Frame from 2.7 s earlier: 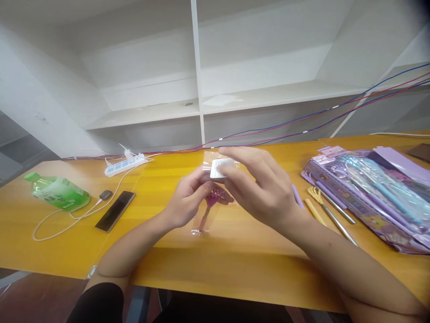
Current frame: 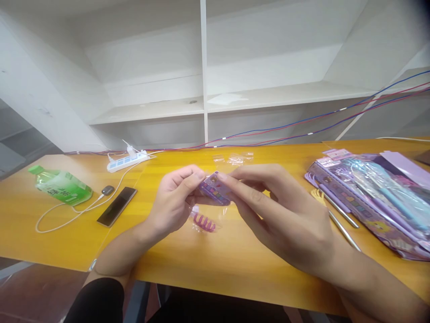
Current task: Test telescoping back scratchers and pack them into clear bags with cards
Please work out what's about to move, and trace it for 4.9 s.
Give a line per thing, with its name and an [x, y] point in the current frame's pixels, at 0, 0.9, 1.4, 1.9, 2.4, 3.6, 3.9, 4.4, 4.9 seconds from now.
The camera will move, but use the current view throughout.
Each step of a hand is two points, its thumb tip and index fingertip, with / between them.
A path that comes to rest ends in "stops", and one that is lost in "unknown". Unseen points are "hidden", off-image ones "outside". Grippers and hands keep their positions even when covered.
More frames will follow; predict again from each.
pink back scratcher in clear bag: [204, 221] [208, 215] [206, 210] [204, 210] [211, 198] [219, 189] stops
purple printed header card: [215, 188] [217, 188] [211, 186] [210, 191] [218, 178] [224, 165] [222, 164] [224, 164] [220, 164]
left hand: [209, 171]/[204, 190] [205, 166]/[208, 179] [198, 163]/[204, 176] [197, 162]/[204, 177] [207, 171]/[217, 165] [225, 189]/[226, 178] [226, 189]/[224, 179] [225, 189]/[226, 175] [217, 169]/[215, 186]
right hand: [242, 196]/[216, 179] [230, 195]/[216, 177] [222, 197]/[215, 173] [216, 200]/[215, 167] [212, 192]/[213, 184] [226, 173]/[210, 158] [225, 173]/[207, 160] [224, 173]/[211, 174] [222, 171]/[216, 156]

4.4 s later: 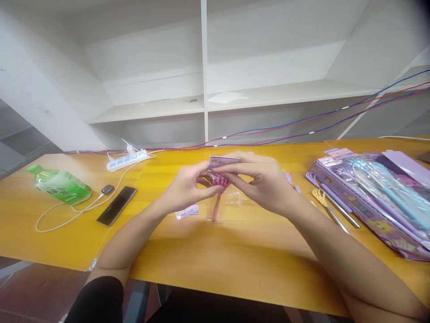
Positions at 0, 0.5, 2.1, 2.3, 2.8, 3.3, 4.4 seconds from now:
pink back scratcher in clear bag: [220, 188] [218, 190] [215, 187] [212, 193] [415, 133] [421, 199] [393, 198]
purple printed header card: [224, 163] [220, 164] [216, 161] [217, 161] [388, 105] hidden hidden
left hand: [226, 189]/[227, 174] [217, 168]/[216, 186] [225, 188]/[220, 179] [227, 188]/[221, 183] [194, 162]/[199, 166] [201, 166]/[205, 169] [206, 174]/[210, 175]
right hand: [225, 173]/[211, 174] [223, 171]/[217, 155] [229, 165]/[219, 152] [217, 217]/[222, 218] outside [404, 188]/[401, 188] [283, 179]/[291, 178]

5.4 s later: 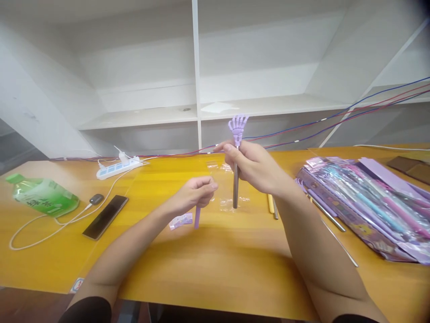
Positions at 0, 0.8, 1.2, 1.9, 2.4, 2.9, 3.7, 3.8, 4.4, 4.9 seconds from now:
purple telescoping back scratcher: [236, 160] [215, 202] [204, 196] [219, 162] [282, 136] [283, 138] [264, 144] stops
purple handle sleeve: [198, 214] [196, 225] [197, 205] [202, 176] [203, 178] [195, 180] [185, 198] [185, 198] [182, 194] [184, 188]
stack of small pink and purple cards: [181, 221] [181, 221] [181, 221] [181, 221] [181, 221] [181, 221] [180, 209] [181, 210] [183, 207] [186, 198]
left hand: [220, 184]/[206, 193] [187, 157]/[170, 168] [190, 159]/[174, 169] [216, 185]/[203, 189] [213, 175]/[209, 187] [210, 186]/[189, 186] [179, 217]/[179, 207] [179, 215]/[179, 207] [182, 206]/[179, 203] [192, 198]/[180, 203]
right hand: [222, 144]/[216, 155] [207, 222]/[202, 218] [213, 207]/[214, 204] [208, 171]/[210, 171] [344, 92]/[293, 145] [336, 110]/[302, 143] [315, 116]/[285, 148] [304, 118]/[285, 148] [297, 122]/[286, 150] [295, 115]/[283, 150]

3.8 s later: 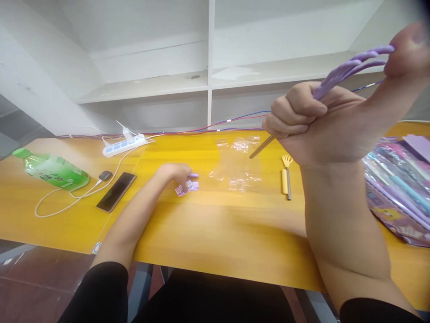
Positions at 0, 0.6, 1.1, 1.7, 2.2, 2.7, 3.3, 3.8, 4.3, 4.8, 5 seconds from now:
purple telescoping back scratcher: [314, 97] [314, 95] [313, 96] [316, 95] [320, 93] [309, 95] [334, 114] [328, 114] [323, 115] [276, 107] [268, 109]
purple handle sleeve: [191, 176] [188, 172] [190, 165] [186, 169] [187, 170] [198, 161] [210, 163] [213, 164] [209, 162] [184, 146] [177, 146]
stack of small pink and purple cards: [187, 188] [189, 185] [192, 176] [190, 183] [191, 183] [189, 186] stops
left hand: [185, 193]/[185, 185] [188, 184]/[185, 181] [198, 176]/[186, 181] [181, 184]/[181, 176] [186, 180]/[185, 177] [201, 165]/[200, 167] [216, 171]/[199, 168] [218, 172]/[202, 169] [213, 170]/[198, 168] [178, 127]/[186, 137] [160, 116]/[173, 131]

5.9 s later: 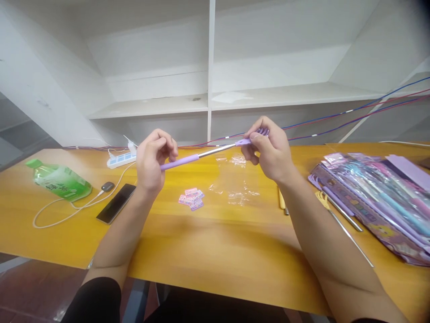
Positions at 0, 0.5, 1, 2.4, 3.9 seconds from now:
purple telescoping back scratcher: [235, 144] [233, 147] [233, 148] [227, 152] [238, 151]
left hand: [167, 136]/[170, 149] [173, 141]/[174, 154] [177, 145]/[178, 156] [171, 139]/[172, 155] [179, 140]/[175, 148]
right hand: [246, 134]/[250, 138] [242, 137]/[246, 142] [240, 138]/[248, 142] [233, 144]/[240, 148] [240, 151]/[251, 149]

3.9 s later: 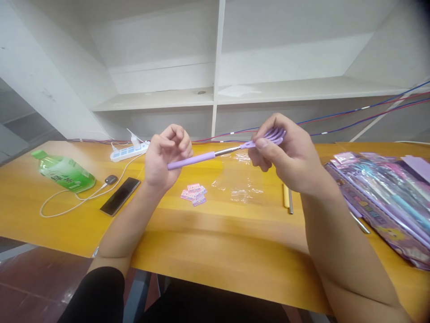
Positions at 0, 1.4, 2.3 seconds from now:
purple telescoping back scratcher: [246, 145] [229, 146] [248, 130]
purple handle sleeve: [191, 161] [193, 151] [177, 136]
left hand: [184, 133]/[180, 142] [200, 150]/[204, 149] [174, 133]/[188, 134]
right hand: [248, 146]/[260, 144] [236, 146]/[232, 148] [266, 125]/[274, 130]

